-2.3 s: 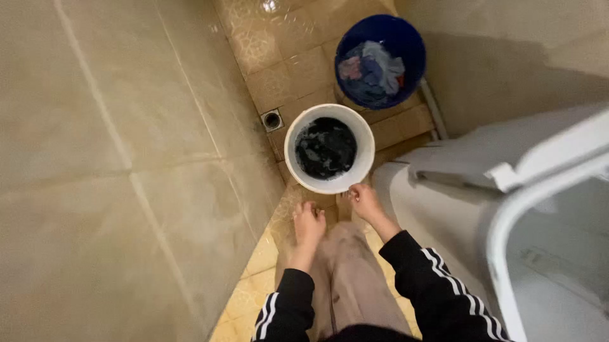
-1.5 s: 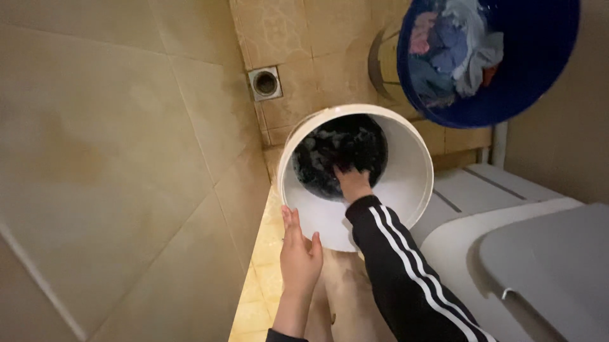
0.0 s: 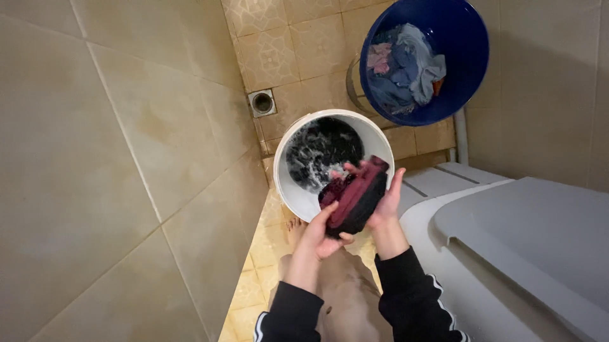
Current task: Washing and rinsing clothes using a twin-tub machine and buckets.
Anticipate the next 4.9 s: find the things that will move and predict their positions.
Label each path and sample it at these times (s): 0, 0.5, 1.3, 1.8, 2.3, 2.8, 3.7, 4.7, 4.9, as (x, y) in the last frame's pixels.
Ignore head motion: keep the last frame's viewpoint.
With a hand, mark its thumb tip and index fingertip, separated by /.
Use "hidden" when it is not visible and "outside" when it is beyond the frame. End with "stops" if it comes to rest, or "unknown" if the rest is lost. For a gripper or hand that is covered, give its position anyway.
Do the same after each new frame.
black underwear with maroon waistband: (354, 198) (360, 214) (347, 259) outside outside outside outside hidden hidden
left hand: (334, 202)/(350, 204) (376, 243)/(363, 205) (343, 287)/(333, 270) outside outside outside outside outside outside/(283, 306)
right hand: (404, 170)/(362, 161) (355, 212)/(360, 202) (352, 231)/(351, 229) outside outside outside outside outside outside

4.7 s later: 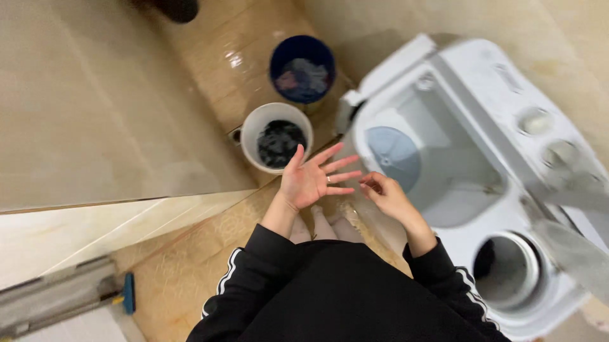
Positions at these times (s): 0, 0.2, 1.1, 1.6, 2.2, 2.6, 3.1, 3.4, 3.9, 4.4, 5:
small black sock: hidden hidden hidden (292, 147) (282, 115) (288, 134) (290, 131) (288, 131) (293, 126) (407, 167) (507, 267)
left hand: (301, 143)/(342, 146) (282, 159)/(277, 157) (268, 142)/(262, 141) (269, 140)/(265, 138) (269, 134)/(273, 140) (281, 131)/(278, 128) (282, 120)/(285, 125) (279, 121)/(283, 128) (278, 127)/(272, 121) (386, 153)/(384, 141) (497, 266)/(510, 256)
right hand: (362, 188)/(362, 184) (324, 177)/(324, 175) (295, 144)/(295, 134) (290, 149)/(292, 145) (291, 111)/(286, 112) (297, 125)/(293, 125) (294, 126)/(292, 135) (292, 129)/(293, 137) (305, 127)/(312, 112) (422, 190)/(431, 176) (517, 278)/(527, 279)

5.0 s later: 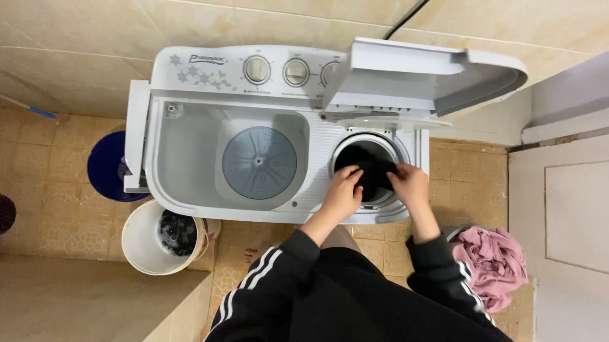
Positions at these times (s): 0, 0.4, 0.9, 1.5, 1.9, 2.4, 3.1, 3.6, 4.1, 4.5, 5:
small black sock: (375, 175) (350, 169) hidden hidden hidden hidden hidden hidden hidden hidden hidden
large black garment: hidden hidden hidden (169, 220) (169, 220) (171, 217) (136, 220) (121, 237) (128, 235) (88, 245) (60, 247)
left hand: (360, 189)/(362, 171) (308, 182)/(302, 161) (203, 245)/(185, 240) (185, 251)/(180, 257) (178, 249)/(171, 258) (170, 246)/(163, 252) (158, 221)/(173, 210) (152, 236)/(143, 239) (138, 247)/(128, 237) (119, 248)/(107, 252) (129, 260)/(154, 245)
right hand: (389, 174)/(397, 167) (367, 162)/(366, 153) (208, 240)/(204, 235) (190, 224)/(187, 220) (200, 206)/(192, 191) (191, 217)/(197, 212) (150, 197)/(152, 200) (177, 217)/(161, 194) (166, 205)/(154, 205) (138, 243)/(106, 225) (100, 237)/(89, 225)

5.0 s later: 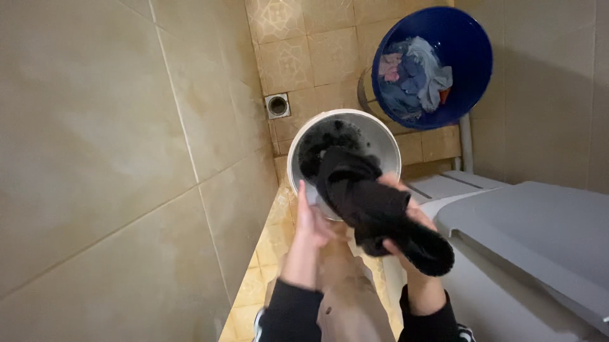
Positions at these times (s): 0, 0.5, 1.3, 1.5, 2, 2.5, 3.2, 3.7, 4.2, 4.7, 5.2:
large black garment: (376, 207) (391, 238) (368, 202) (354, 194) (350, 186) (358, 198) (375, 217) (348, 189) (350, 191) (467, 303) outside
left hand: (300, 181)/(317, 185) (340, 202)/(350, 206) (370, 235)/(355, 194) (372, 229)/(351, 191) (337, 201)/(358, 199) (339, 225)/(347, 216) (359, 243)/(322, 194) (369, 216)/(339, 188) (362, 219)/(325, 180) outside outside
right hand: (386, 234)/(396, 193) (451, 248)/(440, 222) (379, 176)/(368, 175) (352, 172)/(350, 165) (386, 151)/(365, 155) (397, 157)/(369, 143) (390, 170)/(378, 169) (339, 163)/(352, 162) (354, 154)/(354, 147) (473, 289)/(443, 247) outside

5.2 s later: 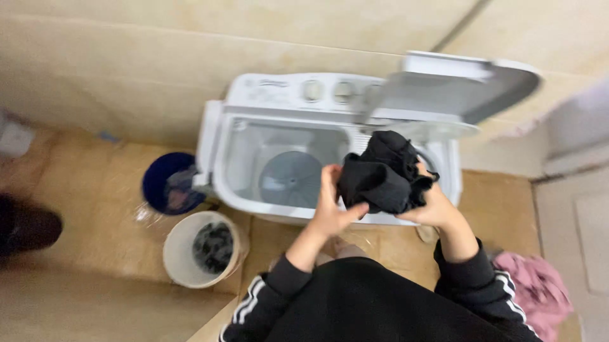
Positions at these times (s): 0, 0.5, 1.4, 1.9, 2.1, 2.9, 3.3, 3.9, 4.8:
large black garment: (383, 176) (430, 182) (414, 179) (395, 180) (392, 192) hidden hidden hidden hidden
left hand: (365, 206)/(341, 165) (426, 173)/(415, 156) (396, 199)/(398, 168) (385, 193)/(379, 175) (382, 200)/(378, 182) (300, 222)/(283, 210) (257, 258)/(242, 260) (235, 256)/(215, 267) (219, 256)/(207, 259)
right hand: (395, 214)/(402, 160) (454, 197)/(449, 186) (446, 200)/(437, 180) (395, 201)/(374, 188) (375, 203)/(363, 200) (369, 191)/(371, 189) (255, 239)/(253, 235) (256, 243)/(254, 241) (239, 227)/(234, 228)

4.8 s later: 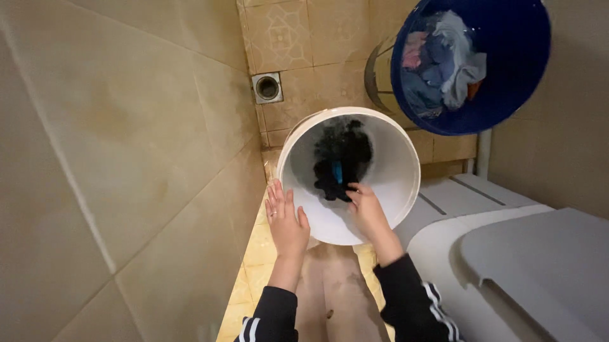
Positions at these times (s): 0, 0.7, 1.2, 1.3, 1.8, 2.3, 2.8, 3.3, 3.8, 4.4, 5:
black and teal underwear: (337, 177) (366, 232) (342, 203) (345, 212) (326, 211) (363, 254) (380, 305) (385, 335) (353, 331) outside outside
left hand: (299, 208)/(290, 189) (339, 214)/(332, 212) (340, 223)/(327, 215) (349, 235)/(339, 228) (285, 223)/(277, 221) (356, 228)/(356, 225) (389, 336)/(384, 284) outside/(380, 331) outside outside unknown
right hand: (352, 206)/(348, 193) (394, 270)/(406, 271) (359, 239)/(368, 217) (352, 246)/(370, 211) (350, 241)/(353, 212) (392, 263)/(406, 249) (388, 281)/(371, 273) (403, 272)/(387, 288) (385, 275)/(383, 260) unknown

